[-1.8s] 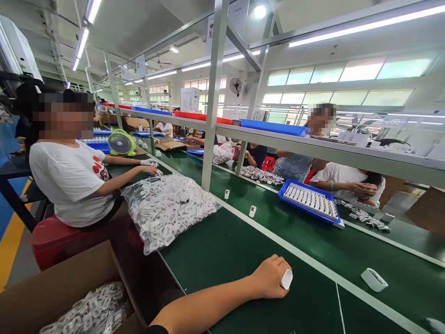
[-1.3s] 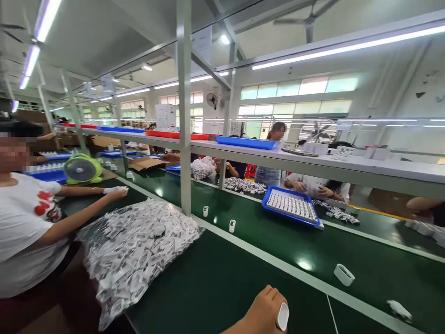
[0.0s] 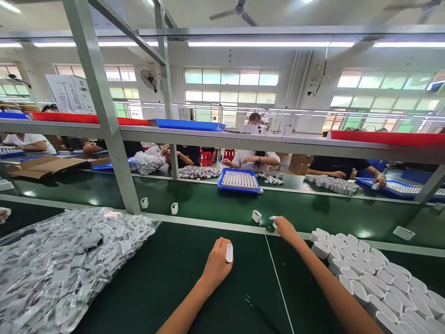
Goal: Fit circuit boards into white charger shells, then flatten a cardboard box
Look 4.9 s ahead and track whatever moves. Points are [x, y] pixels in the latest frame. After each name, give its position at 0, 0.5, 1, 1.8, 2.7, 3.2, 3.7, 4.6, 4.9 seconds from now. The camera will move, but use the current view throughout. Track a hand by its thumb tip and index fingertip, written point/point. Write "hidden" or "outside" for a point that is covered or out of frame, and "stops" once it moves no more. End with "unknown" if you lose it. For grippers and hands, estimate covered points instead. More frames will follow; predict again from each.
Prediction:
white charger shell: [229, 252] [230, 252] [225, 246] [224, 237] [267, 241] [268, 244] [264, 247] [253, 231] [256, 239]
green circuit board: [273, 224] [269, 228] [256, 252] [251, 256] [263, 256] [274, 255] [274, 245] [267, 219] [264, 226]
left hand: [226, 251]/[231, 249] [227, 251]/[231, 248] [224, 248]/[227, 243] [227, 246]/[226, 231] [267, 250]/[273, 221] [269, 250]/[277, 222] [264, 246]/[272, 219] [262, 230]/[258, 216] [258, 238]/[255, 222]
right hand: [269, 222]/[269, 221] [265, 229]/[264, 223] [257, 255]/[255, 248] [249, 259]/[248, 254] unknown

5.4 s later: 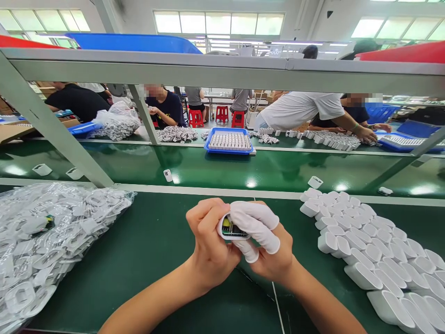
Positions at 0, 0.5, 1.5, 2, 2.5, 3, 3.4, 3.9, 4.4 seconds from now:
white charger shell: [233, 227] [232, 232] [234, 228] [237, 227] [240, 223] [241, 231] [242, 233] [234, 231] [233, 228]
green circuit board: [232, 227] [231, 233] [235, 228] [237, 227] [243, 224] [245, 232] [244, 234] [235, 231] [237, 229]
left hand: [237, 218]/[232, 207] [242, 224]/[228, 210] [246, 221]/[236, 212] [240, 218]/[241, 207] [234, 220]/[245, 210] [234, 228]/[248, 217] [238, 231]/[249, 219] [229, 234]/[241, 214] [228, 234]/[239, 214]
right hand: [236, 236]/[228, 218] [235, 240]/[232, 222] [233, 240]/[242, 221] [261, 227]/[253, 211] [254, 221]/[242, 220] [254, 220]/[250, 232] [252, 226]/[248, 237] [248, 242]/[245, 244] [250, 236]/[245, 249]

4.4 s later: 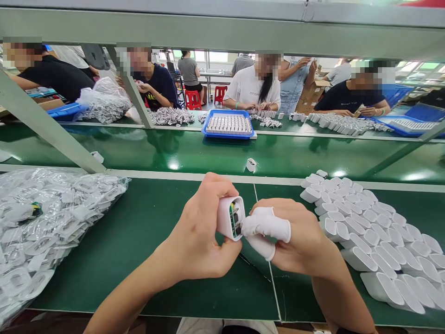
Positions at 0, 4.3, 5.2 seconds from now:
white charger shell: [231, 218] [169, 180] [169, 180]
green circuit board: [236, 219] [167, 177] [167, 177]

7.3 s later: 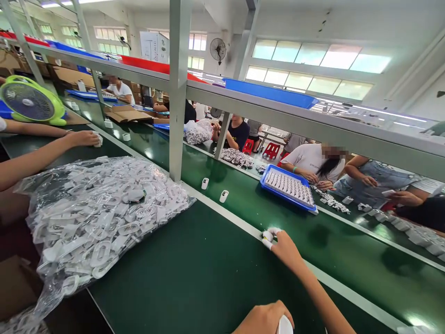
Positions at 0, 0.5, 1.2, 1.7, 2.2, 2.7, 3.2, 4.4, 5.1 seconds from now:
white charger shell: [284, 327] [266, 284] [328, 283] outside outside outside [328, 326] [322, 321] [319, 324]
green circuit board: [267, 237] [310, 263] hidden hidden hidden hidden hidden hidden hidden
left hand: outside/[290, 325] [273, 307]/[273, 280] outside outside unknown
right hand: [266, 238]/[265, 235] outside/[275, 307] outside unknown

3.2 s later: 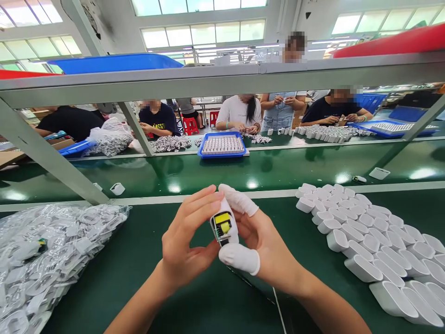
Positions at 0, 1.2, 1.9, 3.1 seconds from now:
white charger shell: [222, 227] [214, 228] [212, 231] [215, 221]
green circuit board: [224, 228] [213, 229] [211, 233] [216, 222]
left hand: [224, 228]/[222, 205] [218, 222]/[214, 210] [215, 225]/[215, 214] [216, 214]/[213, 206]
right hand: [217, 257]/[216, 186] [218, 236]/[215, 214] [221, 240]/[203, 227] [219, 225]/[209, 213]

